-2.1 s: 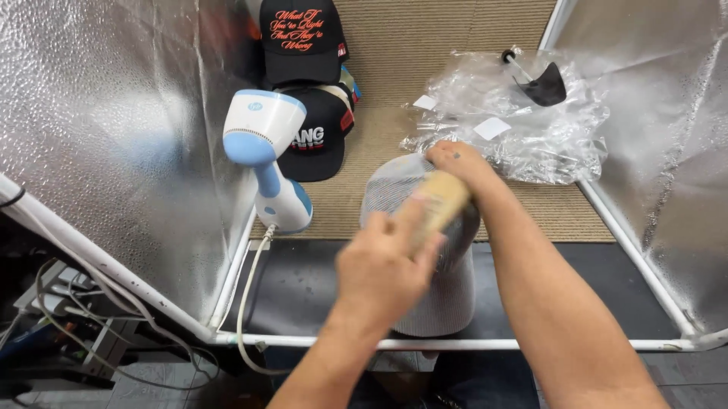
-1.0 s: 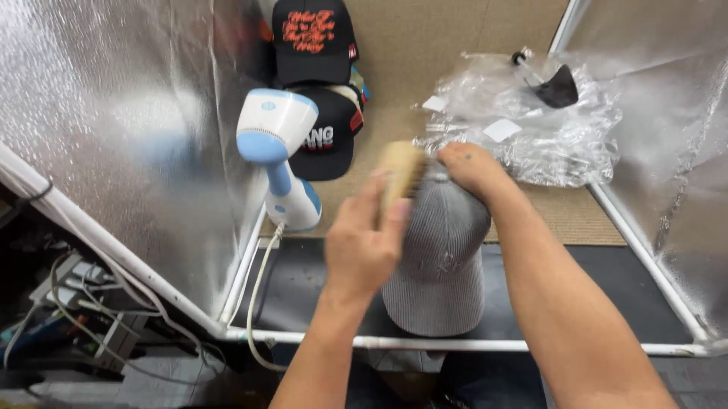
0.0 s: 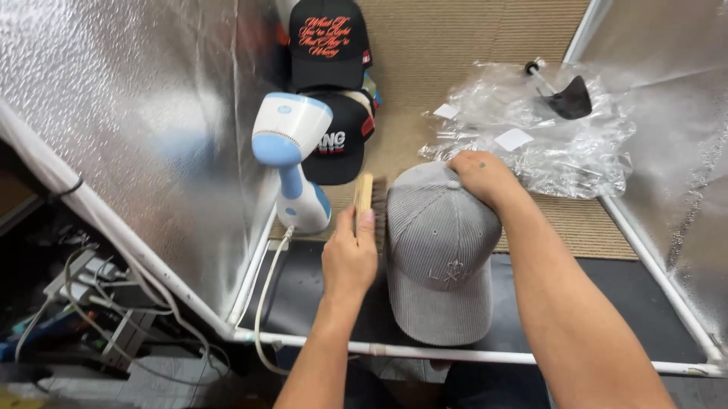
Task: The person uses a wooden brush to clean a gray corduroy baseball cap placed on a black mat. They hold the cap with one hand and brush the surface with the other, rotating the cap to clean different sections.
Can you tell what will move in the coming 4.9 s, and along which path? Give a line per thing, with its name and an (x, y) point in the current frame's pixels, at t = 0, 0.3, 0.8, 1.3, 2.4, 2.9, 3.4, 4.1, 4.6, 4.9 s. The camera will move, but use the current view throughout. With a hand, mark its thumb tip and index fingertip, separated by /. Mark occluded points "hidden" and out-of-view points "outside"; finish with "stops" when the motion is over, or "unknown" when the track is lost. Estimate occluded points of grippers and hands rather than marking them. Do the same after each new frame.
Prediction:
wooden bristle brush: (370, 209) (396, 189) (419, 186) (439, 182) (431, 182) (421, 167) (420, 170) (413, 178) (408, 169) (508, 202)
left hand: (367, 210)/(357, 208) (394, 199)/(380, 190) (417, 203)/(399, 184) (440, 204)/(415, 174) (429, 197)/(412, 170) (496, 245)/(483, 211) (488, 245)/(476, 219) stops
right hand: (461, 165)/(457, 175) (468, 163)/(453, 174) (463, 162)/(455, 172) (462, 162)/(448, 173) (442, 196)/(442, 149) (426, 162)/(419, 155) (434, 162)/(422, 157) (405, 164)/(414, 176) (416, 169)/(410, 161) (474, 180)/(482, 200)

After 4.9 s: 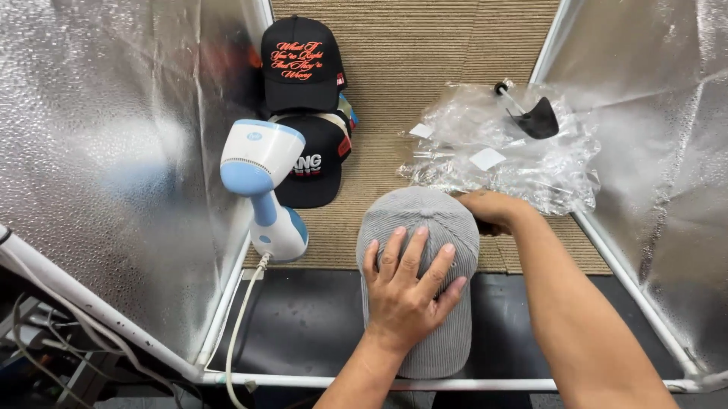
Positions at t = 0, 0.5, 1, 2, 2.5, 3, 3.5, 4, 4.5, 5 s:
wooden bristle brush: (482, 223) (483, 223) (483, 224) (453, 260) (374, 377) (380, 346) (474, 330) (451, 344) (451, 357) (458, 353)
gray corduroy baseball cap: (417, 281) (421, 280) (430, 280) (419, 272) (421, 267) (424, 267) (420, 271) stops
left hand: (463, 277)/(450, 250) (465, 278)/(455, 246) (430, 242)/(415, 224) (395, 204)/(402, 194) (410, 203)/(417, 194) (412, 200)/(417, 199) stops
right hand: (448, 201)/(457, 221) (453, 202)/(449, 208) (506, 220)/(493, 208) (458, 293)/(454, 266) (389, 408)/(368, 385) (382, 374)/(370, 354) (482, 359)/(482, 316) (460, 357)/(455, 321) (461, 363)/(455, 326) (468, 358)/(457, 324)

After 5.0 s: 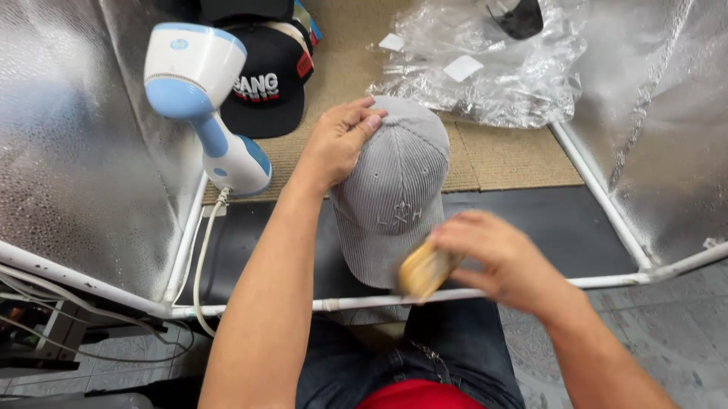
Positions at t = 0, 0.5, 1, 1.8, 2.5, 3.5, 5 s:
wooden bristle brush: (431, 268) (431, 268) (427, 278) (348, 268) (358, 242) (356, 293) (454, 143)
right hand: (441, 272)/(430, 240) (440, 273)/(431, 244) (441, 284)/(428, 252) (357, 290)/(345, 262) (366, 266)/(358, 235) (369, 317)/(349, 290) (460, 164)/(470, 118)

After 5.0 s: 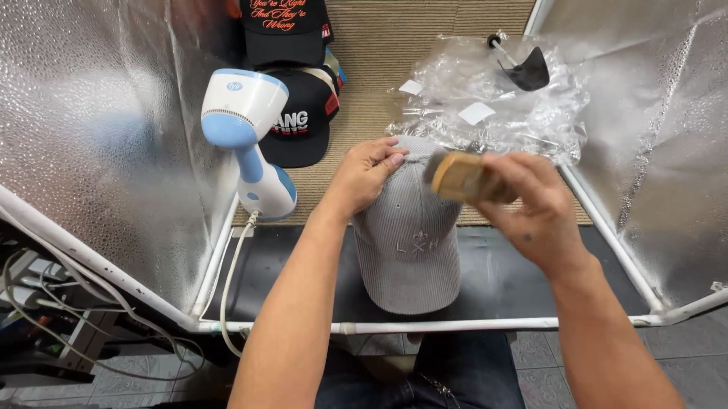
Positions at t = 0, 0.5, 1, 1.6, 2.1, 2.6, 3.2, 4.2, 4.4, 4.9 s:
wooden bristle brush: (469, 180) (427, 254) (446, 256) (478, 179) (427, 199) (390, 242) (397, 210) (398, 195) (386, 236) (431, 170)
left hand: (401, 155)/(406, 153) (403, 152)/(407, 150) (403, 152)/(408, 150) (402, 153)/(407, 149) (402, 152)/(406, 150) (393, 160)/(403, 146) (401, 156)/(407, 144) (380, 160)/(399, 144) stops
right hand: (474, 198)/(484, 158) (441, 265)/(427, 233) (460, 263)/(449, 236) (478, 202)/(491, 159) (431, 229)/(428, 174) (402, 265)/(395, 224) (411, 238)/(407, 196) (407, 222)/(411, 174) (397, 263)/(387, 213) (436, 199)/(447, 159)

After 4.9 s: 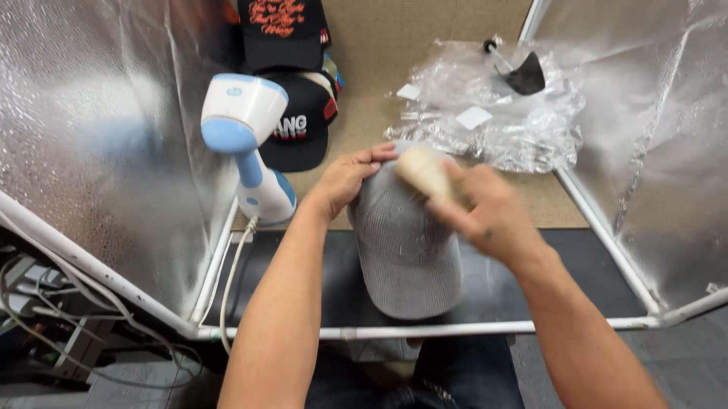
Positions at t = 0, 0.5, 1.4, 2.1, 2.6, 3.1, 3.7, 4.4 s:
wooden bristle brush: (430, 178) (474, 200) (469, 174) (465, 192) (460, 188) (449, 154) (461, 183) (425, 143)
left hand: (379, 167)/(400, 155) (361, 164)/(368, 152) (384, 163)/(393, 156) (357, 177)/(352, 164) (392, 178)/(384, 167) (387, 182)/(373, 157) (387, 184)/(373, 162) (387, 183)/(375, 165)
right hand: (435, 207)/(446, 167) (485, 198)/(475, 194) (471, 181)/(486, 152) (461, 178)/(454, 175) (467, 176)/(459, 168) (453, 153)/(452, 147) (447, 170)/(443, 176) (428, 131)/(422, 123)

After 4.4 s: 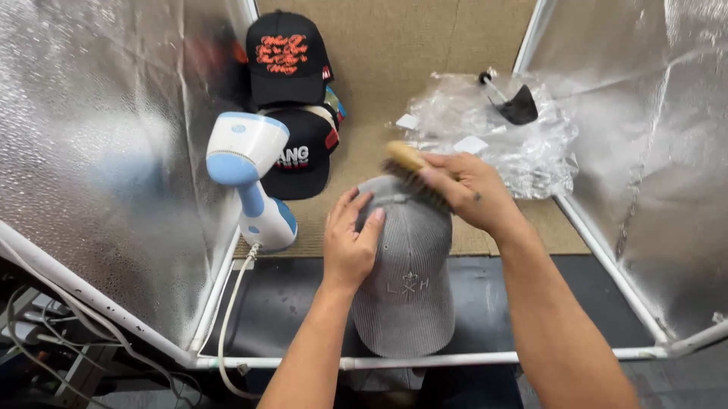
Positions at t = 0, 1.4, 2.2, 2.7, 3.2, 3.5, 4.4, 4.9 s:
wooden bristle brush: (417, 174) (456, 247) (463, 216) (479, 215) (447, 178) (441, 178) (399, 192) (464, 194)
right hand: (419, 163)/(414, 155) (454, 235)/(452, 230) (472, 209)/(463, 211) (489, 208)/(487, 209) (451, 174)/(453, 165) (447, 176)/(446, 180) (410, 199)/(401, 179) (475, 184)/(466, 175)

